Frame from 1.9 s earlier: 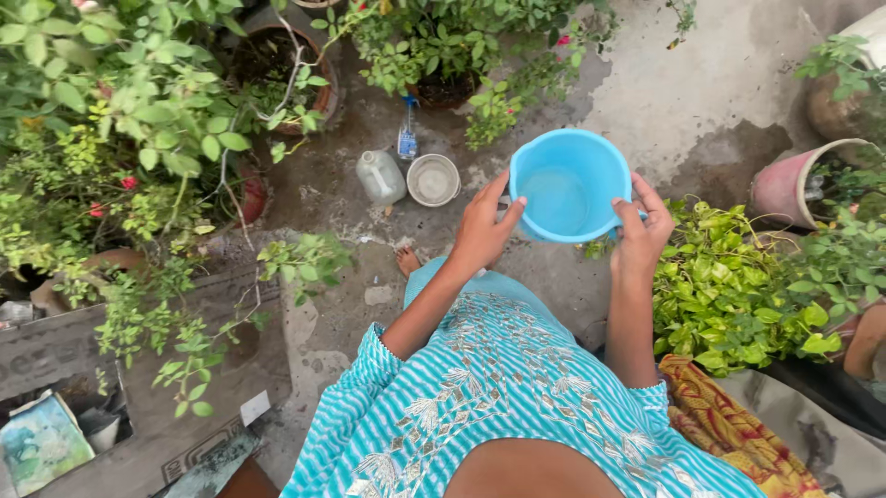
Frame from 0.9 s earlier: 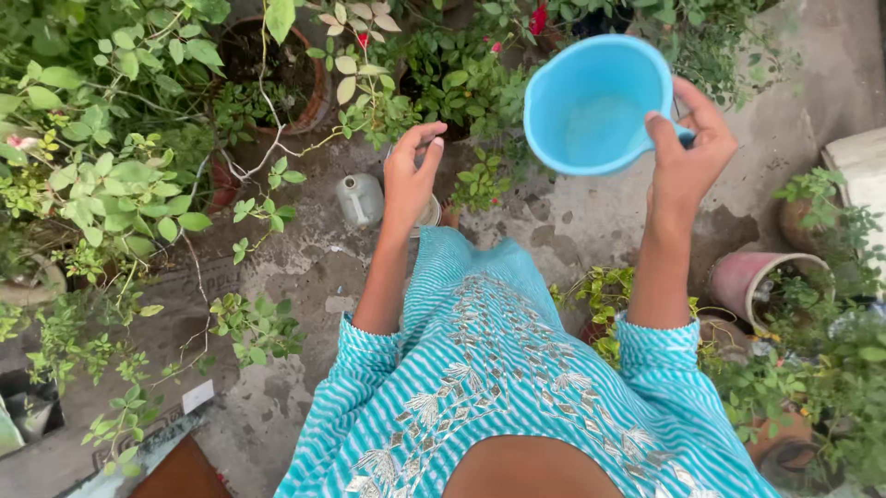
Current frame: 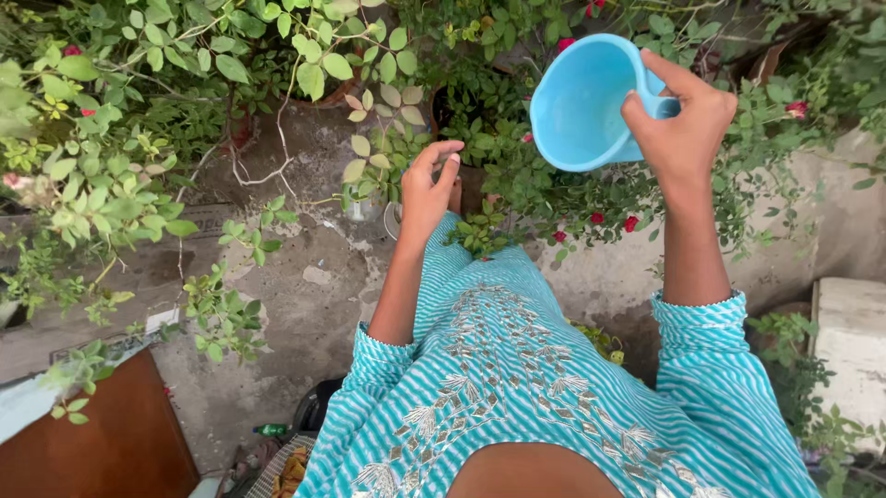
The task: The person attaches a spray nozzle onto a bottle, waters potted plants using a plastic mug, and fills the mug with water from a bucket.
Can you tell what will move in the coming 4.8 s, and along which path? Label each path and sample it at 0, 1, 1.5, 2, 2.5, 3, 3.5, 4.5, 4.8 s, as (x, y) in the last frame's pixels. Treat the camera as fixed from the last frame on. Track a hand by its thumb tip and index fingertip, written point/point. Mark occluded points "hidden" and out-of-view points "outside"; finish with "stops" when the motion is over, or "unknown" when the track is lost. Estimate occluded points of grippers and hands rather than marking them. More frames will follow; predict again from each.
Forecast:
blue plastic mug: (592, 104) (574, 94) (585, 88) (594, 86) (600, 79) (602, 68) (580, 70) (594, 79) (590, 79)
left hand: (455, 156)/(459, 145) (445, 134)/(449, 123) (447, 134)/(450, 123) (450, 132)/(453, 120) (454, 127)/(457, 116) (456, 114)/(460, 105) (456, 116)/(459, 105) (449, 121)/(453, 111) (449, 121)/(454, 111)
right hand: (631, 97)/(649, 56) (599, 95)/(611, 55) (610, 90)/(623, 49) (617, 85)/(632, 44) (620, 71)/(643, 26) (624, 67)/(644, 23) (599, 60)/(615, 12) (618, 76)/(636, 29) (614, 75)/(632, 27)

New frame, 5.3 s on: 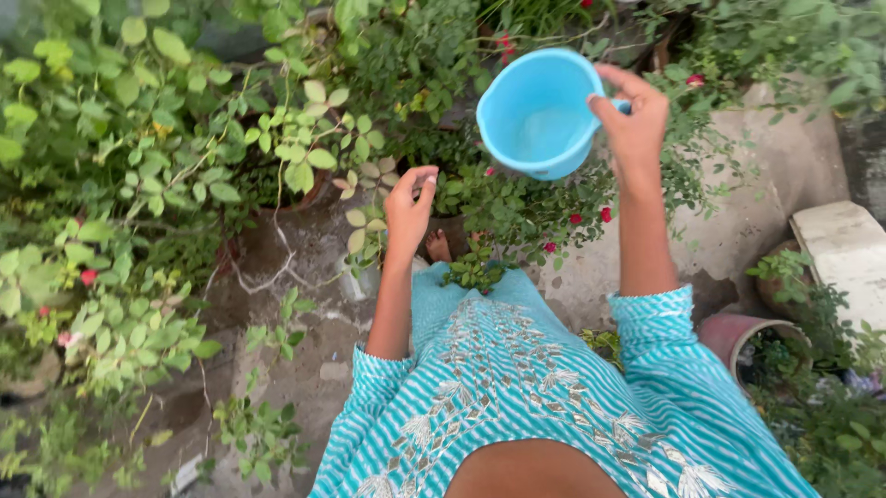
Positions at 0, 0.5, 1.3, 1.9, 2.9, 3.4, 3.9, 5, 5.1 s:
blue plastic mug: (541, 113) (548, 205) (689, 334) (743, 297) (766, 148) (855, 73) (848, 27) outside outside
left hand: (431, 178)/(433, 169) (488, 189)/(489, 178) (642, 308)/(645, 298) (703, 256)/(709, 251) (709, 124)/(714, 115) (718, 85)/(721, 74) (688, 43)/(689, 38) (680, 11)/(683, 8) (679, 11)/(681, 9)
right hand: (590, 99)/(594, 65) (596, 206)/(602, 183) (746, 346)/(746, 328) (779, 329)/(800, 300) (818, 190)/(833, 130) outside (872, 47)/outside (819, 6)/outside (818, 5)/outside

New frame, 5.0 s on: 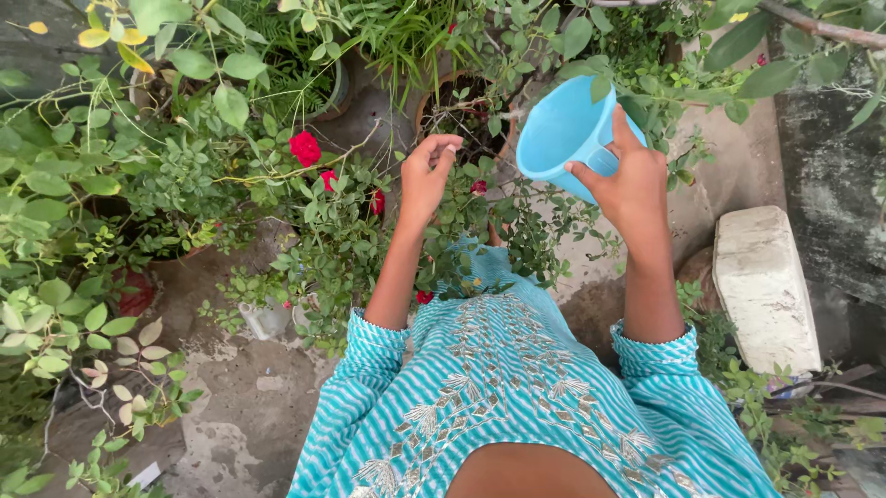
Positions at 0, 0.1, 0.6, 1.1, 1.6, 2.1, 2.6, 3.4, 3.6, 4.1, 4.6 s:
blue plastic mug: (574, 136) (574, 133) (567, 132) (565, 136) (564, 129) (572, 129) (587, 125) (589, 121) (587, 119) (593, 111) (601, 104)
right hand: (567, 170)/(615, 106) (565, 169)/(612, 103) (558, 170)/(602, 100) (553, 175)/(593, 103) (539, 163)/(577, 90) (537, 167)/(573, 90) (545, 168)/(579, 92) (544, 173)/(567, 92) (545, 172)/(566, 93) (548, 170)/(565, 96) (551, 167)/(560, 96)

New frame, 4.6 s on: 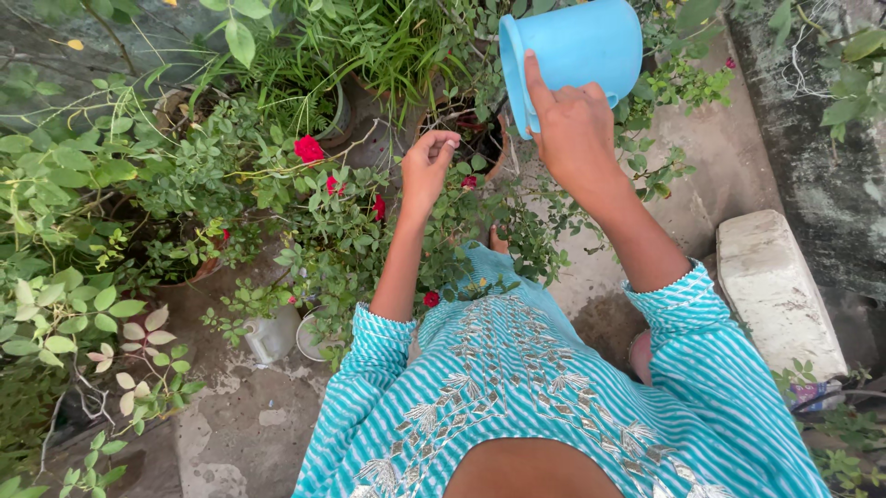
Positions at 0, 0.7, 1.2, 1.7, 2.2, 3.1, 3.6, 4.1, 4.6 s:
blue plastic mug: (570, 61) (478, 151) (442, 310) (361, 458) outside (225, 471) (264, 407) (282, 379) (275, 419)
white plastic bucket: (318, 336) (318, 336) (318, 336) (318, 336) (318, 336) (318, 336) (318, 336) (321, 337) (319, 367)
left hand: (451, 142)/(455, 137) (425, 181)/(420, 158) (414, 333)/(387, 317) (360, 492)/(334, 481) outside (248, 487)/(259, 497) (283, 425)/(288, 430) (279, 402)/(295, 399) (271, 447)/(272, 440)
right hand: (532, 130)/(532, 53) (536, 163)/(537, 125) (485, 320)/(469, 285) (403, 456)/(380, 429) outside (304, 419)/(303, 414) (323, 370)/(328, 369) (327, 348)/(338, 331) (342, 371)/(345, 355)

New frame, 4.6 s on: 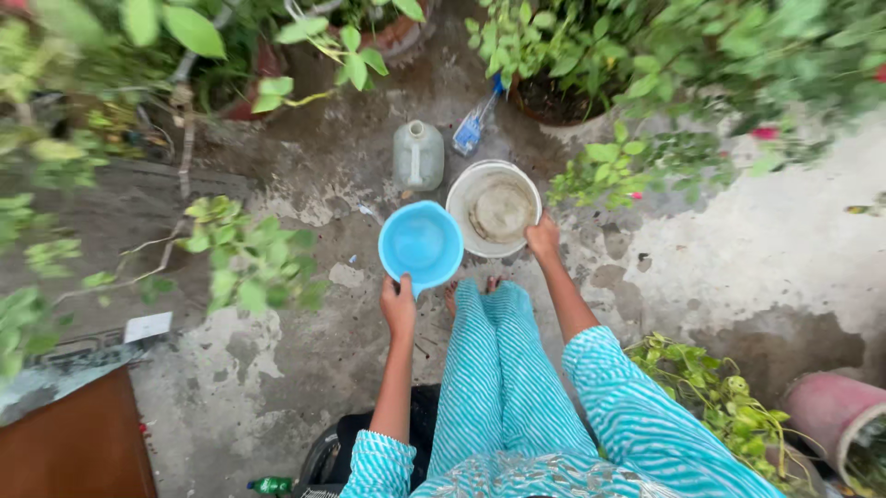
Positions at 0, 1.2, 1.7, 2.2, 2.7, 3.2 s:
blue plastic mug: (419, 245) (470, 396) (494, 430) (490, 411) stops
white plastic bucket: (494, 209) (741, 479) outside hidden hidden hidden
left hand: (404, 275)/(402, 272) (404, 415)/(383, 371) (430, 450)/(397, 390) (426, 443)/(393, 383) (426, 451)/(394, 385) (427, 451)/(392, 382)

